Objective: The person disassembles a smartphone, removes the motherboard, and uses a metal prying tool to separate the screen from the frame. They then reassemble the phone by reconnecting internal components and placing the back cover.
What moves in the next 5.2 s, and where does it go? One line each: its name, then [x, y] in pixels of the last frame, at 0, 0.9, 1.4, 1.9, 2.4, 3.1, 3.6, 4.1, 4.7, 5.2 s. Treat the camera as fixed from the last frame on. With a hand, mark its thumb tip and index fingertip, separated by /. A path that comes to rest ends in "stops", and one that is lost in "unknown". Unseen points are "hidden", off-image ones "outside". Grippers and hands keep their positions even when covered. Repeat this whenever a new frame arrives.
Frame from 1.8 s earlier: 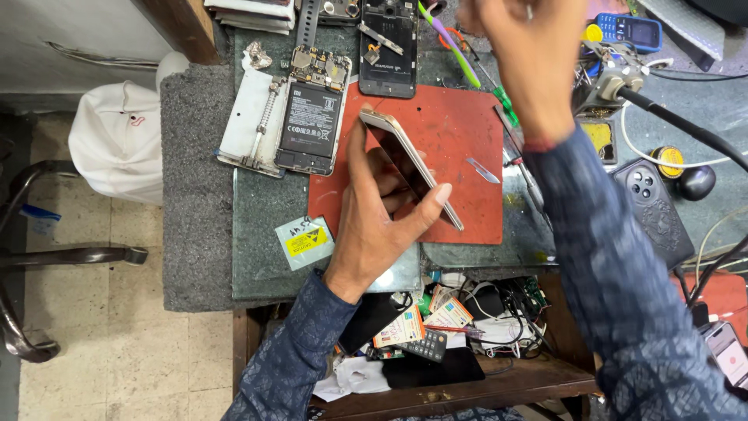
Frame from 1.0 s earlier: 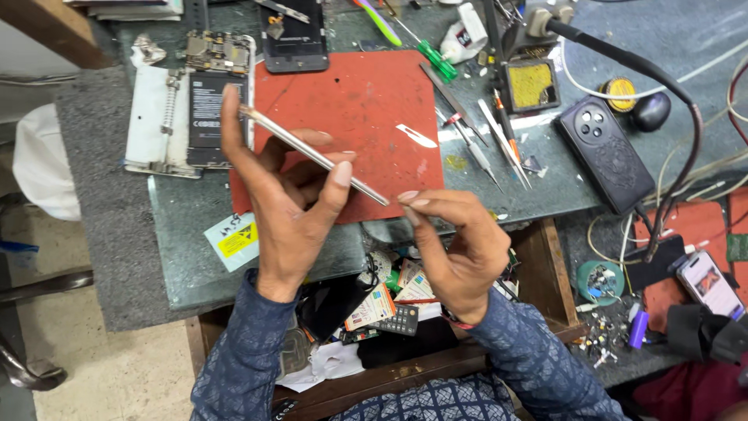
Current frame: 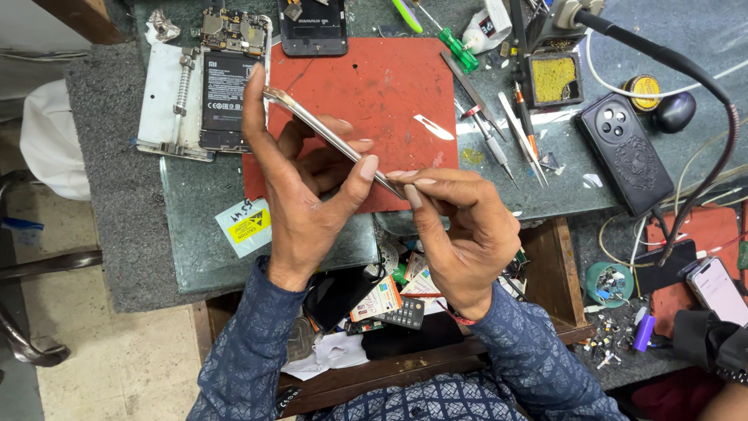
right hand: [414, 192]/[425, 185] [407, 190]/[413, 184] [414, 183]/[429, 182] [408, 184]/[425, 183] stops

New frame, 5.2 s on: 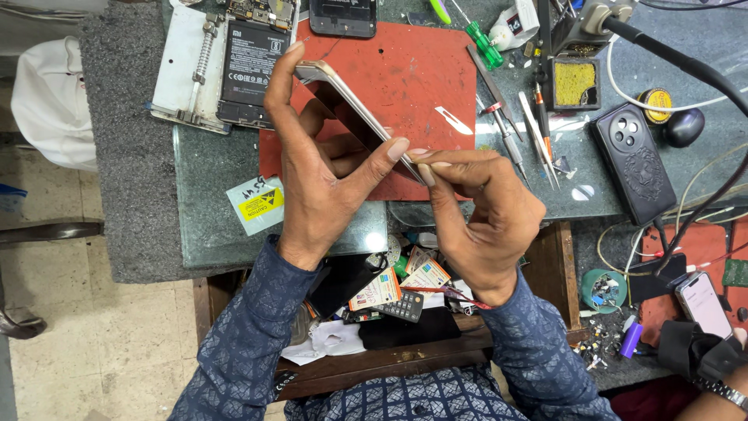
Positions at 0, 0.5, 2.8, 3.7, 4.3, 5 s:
SIM card tray: hidden hidden hidden hidden [394, 176] [434, 146]
left hand: [400, 144]/[296, 60] [398, 145]/[296, 64] [389, 137]/[269, 55] [394, 131]/[294, 60] [395, 132]/[301, 57] [389, 128]/[307, 53]

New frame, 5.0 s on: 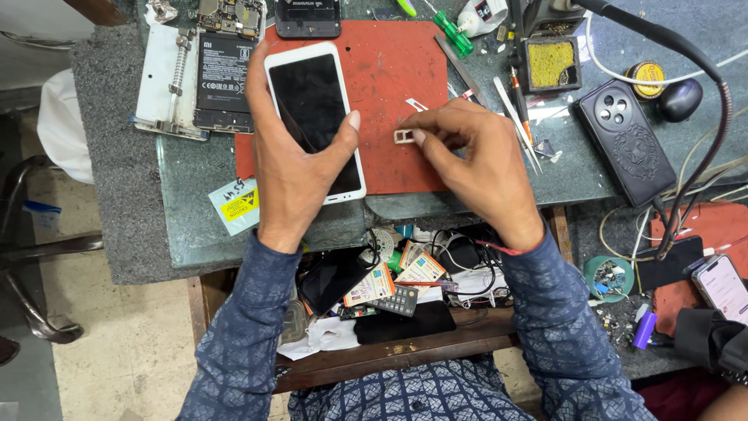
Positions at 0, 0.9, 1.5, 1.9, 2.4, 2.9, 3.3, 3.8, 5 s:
white smartphone: [316, 120] [321, 103] [327, 105] [334, 114] [340, 115] [345, 116] [356, 122] [357, 115] [374, 124]
left hand: [354, 121]/[264, 55] [339, 102]/[264, 16] [347, 107]/[268, 28] [355, 118]/[277, 34] [355, 118]/[285, 40] [368, 127]/[311, 54] [380, 145]/[325, 49] [384, 144]/[340, 45] [399, 172]/[393, 87]
right hand: [419, 136]/[405, 122] [396, 168]/[382, 153] [400, 182]/[380, 157] [393, 188]/[384, 165] [397, 185]/[388, 169] [397, 185]/[391, 165] [395, 179]/[396, 163] [389, 165]/[392, 145] [427, 132]/[422, 111]

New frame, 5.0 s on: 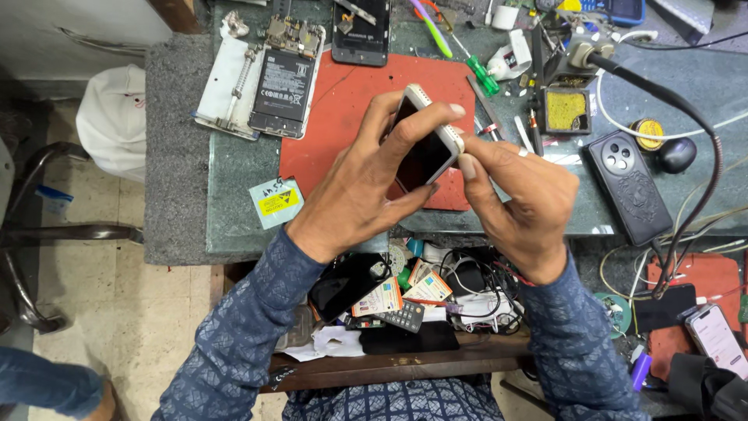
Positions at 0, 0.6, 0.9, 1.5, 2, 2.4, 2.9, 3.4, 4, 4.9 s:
white smartphone: [421, 143] [445, 171] [444, 170] [412, 128] [406, 113] [358, 111] [328, 125] [344, 138] [382, 180] [489, 168]
gold phone back cover: hidden [474, 157] [468, 158] [440, 113] [438, 122] [423, 126] [409, 104] stops
small beige plastic cover strip: hidden hidden hidden hidden [399, 215] [399, 215] [399, 215] [408, 194] [421, 82] [421, 82]
left hand: [435, 188]/[450, 111] [447, 209]/[440, 102] [447, 213]/[441, 105] [436, 177]/[403, 57] [426, 129]/[415, 59] [364, 106]/[346, 56] [279, 106]/[338, 74] [315, 119]/[353, 90] [355, 150]/[395, 149] [376, 136]/[366, 98]
right hand: [465, 155]/[463, 136] [500, 184]/[492, 154] [498, 192]/[489, 156] [451, 155]/[453, 96] [442, 113]/[449, 61] [441, 116]/[457, 67] [435, 159]/[446, 134] [426, 187]/[428, 178] [421, 156]/[429, 110] [515, 190]/[526, 156]

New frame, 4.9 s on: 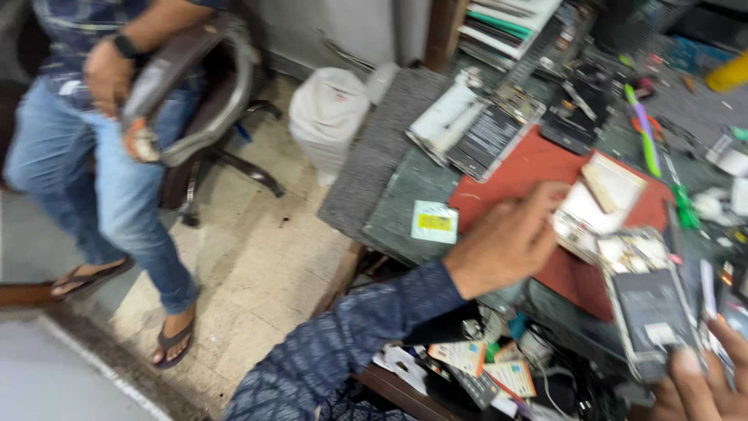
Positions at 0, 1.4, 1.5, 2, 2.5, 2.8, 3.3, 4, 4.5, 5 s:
white smartphone: [649, 304] [543, 252] [543, 252] [547, 258] [542, 256] [540, 253] [540, 253] [542, 254] [542, 260] [542, 261]
gold phone back cover: [598, 208] [623, 209] stops
gray precision screwdriver with red cap: hidden hidden hidden [702, 289] [700, 237] [648, 208] [623, 181] [619, 179] [627, 186] [627, 186]
left hand: [555, 220]/[562, 184] [547, 246]/[547, 184] [549, 250]/[553, 192] [551, 259]/[561, 192] [541, 258]/[547, 180] [537, 256]/[542, 176] [539, 254]/[543, 174] [548, 247]/[551, 177] [567, 196]/[584, 191] [567, 199]/[587, 186]
right hand: [670, 341]/[699, 314] [627, 265]/[629, 266] [694, 306]/[689, 309] [711, 317]/[740, 309] [676, 247]/[718, 229] [630, 218]/[692, 183] [613, 193]/[657, 158] [602, 190]/[634, 162] [639, 193]/[639, 156] [613, 182]/[630, 152]

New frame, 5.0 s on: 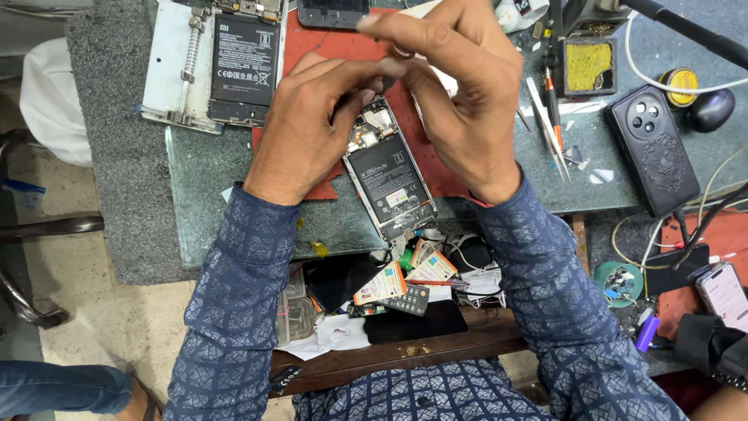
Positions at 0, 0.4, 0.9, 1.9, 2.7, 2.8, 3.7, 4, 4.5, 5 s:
small beige plastic cover strip: [423, 48] [423, 48] [423, 48] [423, 48] [415, 45] [436, 48] [403, 47] hidden hidden hidden
gray precision screwdriver with red cap: [394, 64] [394, 69] [407, 54] [434, 78] [539, 85] [537, 95] [412, 89] [376, 70] [335, 85] [323, 91]
left hand: [367, 94]/[377, 67] [369, 91]/[378, 55] [382, 102]/[383, 39] [279, 33]/[278, 33] [383, 78]/[386, 56] [413, 75]/[420, 51] [328, 150]/[318, 109] [325, 151]/[310, 102] stops
right hand: [388, 57]/[375, 11] [405, 49]/[395, 4] [417, 54]/outside [430, 92]/[470, 36] [543, 85]/[628, 57] [541, 92]/[621, 65] [421, 94]/[436, 38] [378, 73]/[386, 15] [338, 88]/[332, 36] [320, 99]/[307, 49]

